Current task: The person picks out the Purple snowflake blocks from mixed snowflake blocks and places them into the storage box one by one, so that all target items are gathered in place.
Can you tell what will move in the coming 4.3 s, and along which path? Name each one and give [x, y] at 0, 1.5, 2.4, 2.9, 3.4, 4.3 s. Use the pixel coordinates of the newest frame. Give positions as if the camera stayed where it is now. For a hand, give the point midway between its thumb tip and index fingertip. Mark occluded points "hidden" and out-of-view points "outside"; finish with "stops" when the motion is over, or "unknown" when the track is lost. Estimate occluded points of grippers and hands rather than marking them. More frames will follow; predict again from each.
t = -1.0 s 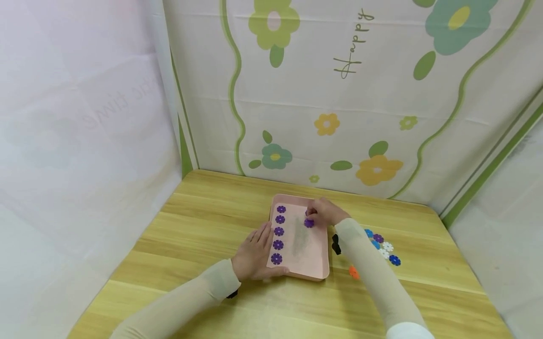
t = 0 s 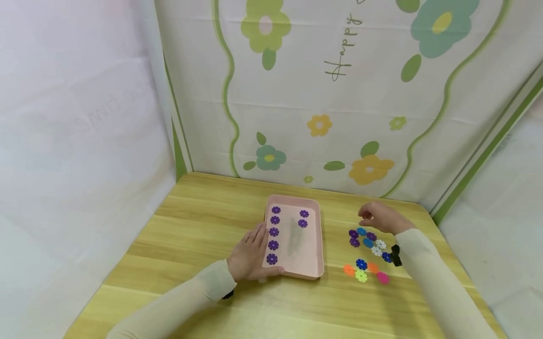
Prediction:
purple snowflake block: [371, 236] [370, 236] [346, 226] [316, 226] [304, 231] [302, 233]
right hand: [360, 224] [372, 240] [349, 225] [316, 224] [306, 229] [323, 220]

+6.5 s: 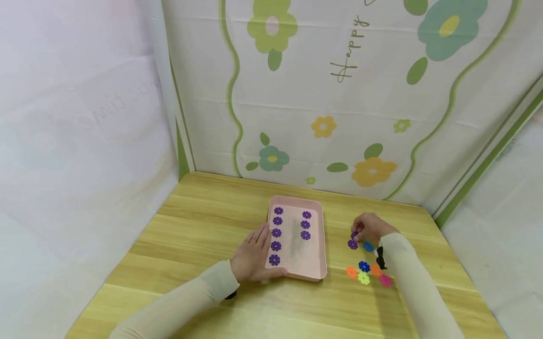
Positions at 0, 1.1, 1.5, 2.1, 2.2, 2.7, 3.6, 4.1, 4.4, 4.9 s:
purple snowflake block: [356, 235] [345, 229] [322, 230] [307, 243] [307, 245] stops
right hand: [356, 239] [348, 227] [323, 228] [307, 240] [305, 242] [307, 241] [353, 239] [356, 243] [352, 246] [352, 247]

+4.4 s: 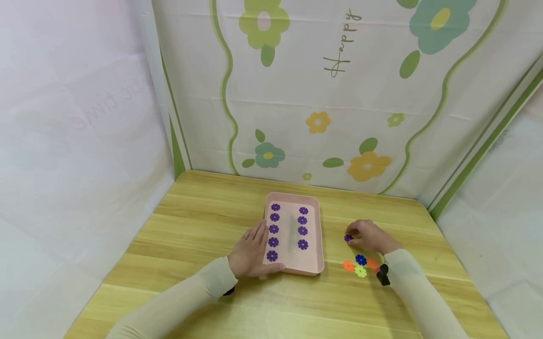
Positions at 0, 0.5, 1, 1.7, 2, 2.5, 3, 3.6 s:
purple snowflake block: [349, 237] [349, 236] [351, 237] [343, 232] [331, 233] [311, 243] [306, 256] [305, 259]
right hand: [349, 241] [348, 242] [353, 237] [347, 232] [334, 231] [313, 240] [305, 253] [304, 256]

